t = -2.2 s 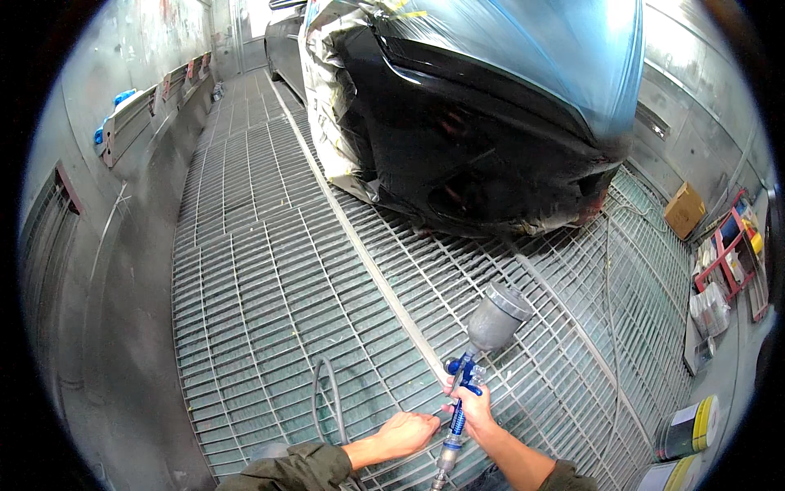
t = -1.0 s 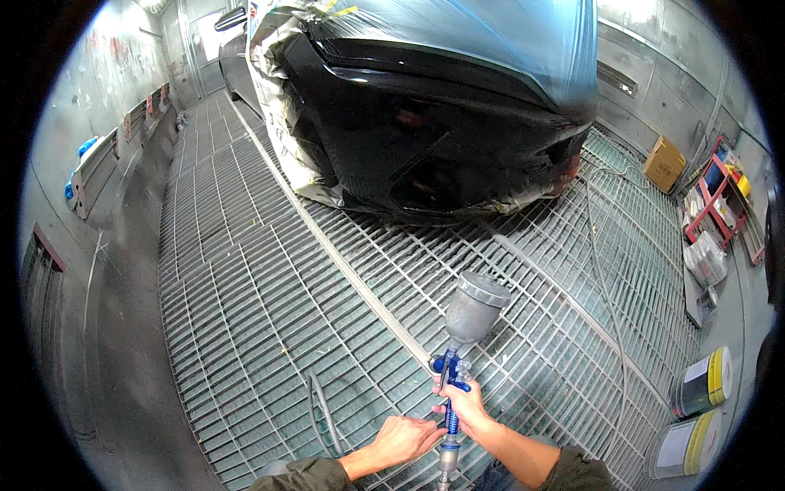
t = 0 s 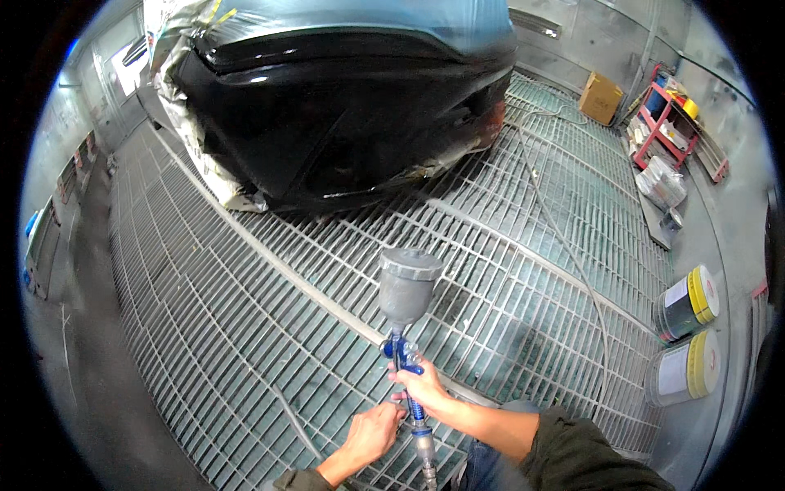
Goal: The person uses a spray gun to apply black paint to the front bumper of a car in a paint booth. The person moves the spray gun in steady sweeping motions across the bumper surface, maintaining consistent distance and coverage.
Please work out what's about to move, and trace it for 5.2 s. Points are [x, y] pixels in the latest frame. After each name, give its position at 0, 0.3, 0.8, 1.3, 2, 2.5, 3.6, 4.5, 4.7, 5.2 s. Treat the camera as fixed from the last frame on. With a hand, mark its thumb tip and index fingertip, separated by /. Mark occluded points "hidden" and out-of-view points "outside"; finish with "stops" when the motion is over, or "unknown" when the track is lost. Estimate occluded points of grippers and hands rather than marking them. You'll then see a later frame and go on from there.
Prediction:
blue spray gun with gray paint cup: [399, 335] [403, 335] [404, 335] [403, 335] [402, 336] [391, 338] [393, 333] [406, 331] [408, 331] [393, 351]
left hand: [405, 417]/[394, 416] [408, 420]/[406, 416] [411, 420]/[399, 419] [416, 423]/[393, 426] [414, 421]/[391, 428] [407, 422]/[386, 430] [407, 418]/[392, 424] [417, 425]/[395, 431] [417, 425]/[396, 430] [406, 391]/[387, 399]

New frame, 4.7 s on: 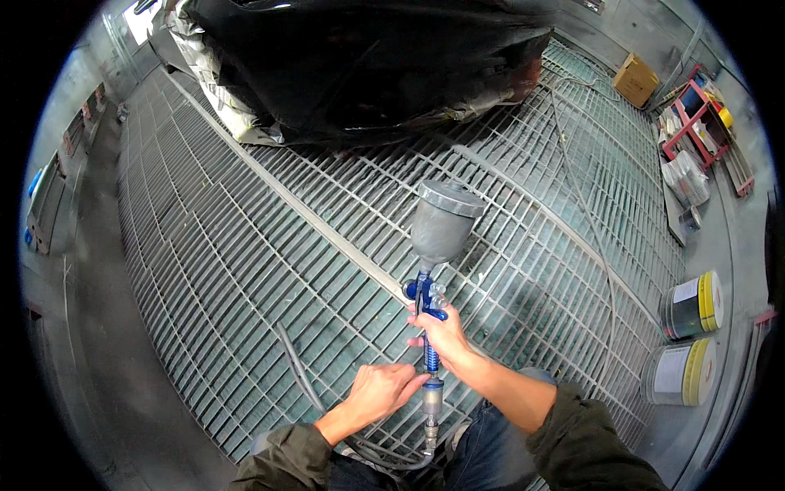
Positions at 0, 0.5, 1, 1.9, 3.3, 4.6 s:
blue spray gun with gray paint cup: [424, 276] [406, 296] [401, 300] [396, 303] [436, 256] [438, 260]
left hand: [425, 380]/[402, 384] [418, 341]/[395, 349] [415, 335]/[392, 342] [405, 334]/[386, 336] [428, 355]/[433, 350] [432, 364]/[433, 355]
right hand: [413, 318]/[416, 299] [393, 334]/[403, 303] [381, 337]/[408, 306] [396, 318]/[391, 314] [422, 302]/[420, 279] [427, 294]/[421, 285]

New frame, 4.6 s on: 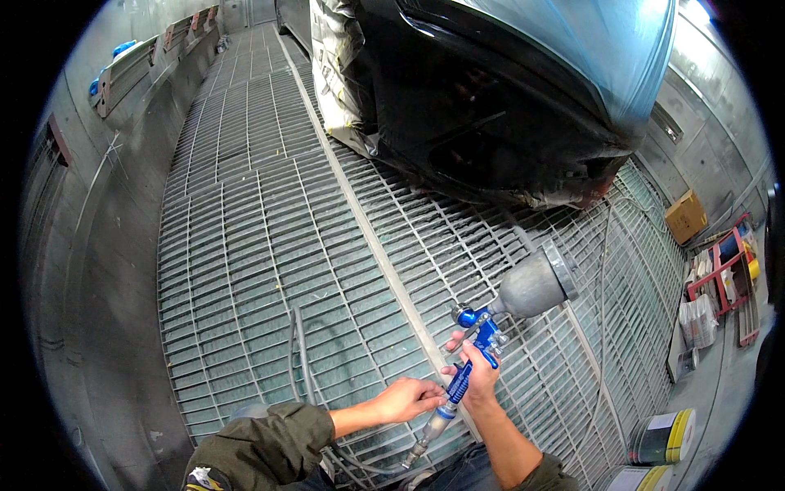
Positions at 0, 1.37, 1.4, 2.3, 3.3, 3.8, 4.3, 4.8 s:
left hand: [444, 403]/[444, 397] [438, 401]/[434, 399] stops

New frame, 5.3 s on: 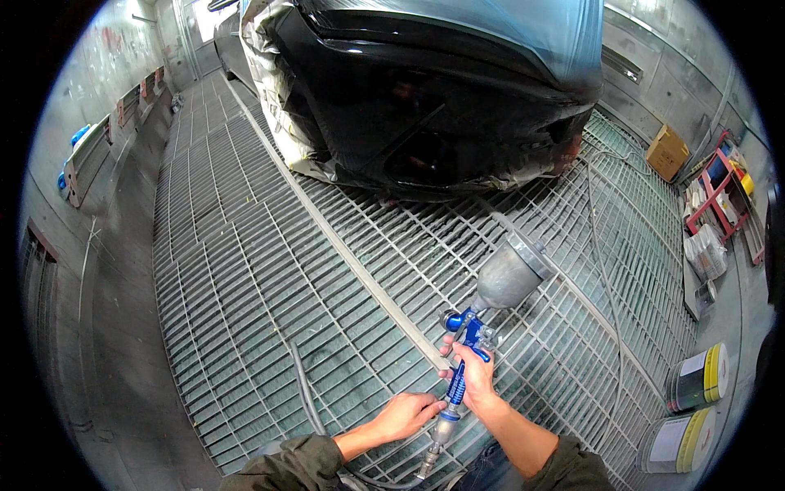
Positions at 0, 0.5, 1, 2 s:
blue spray gun with gray paint cup: [471, 315] [470, 314] [462, 318] [409, 339]
left hand: [443, 407]/[436, 409] [442, 406]/[434, 409] [437, 408]/[430, 406] [400, 369]/[391, 373]
right hand: [457, 345]/[452, 337] [453, 345]/[448, 339] [444, 349]/[444, 339] [400, 378]/[425, 344]

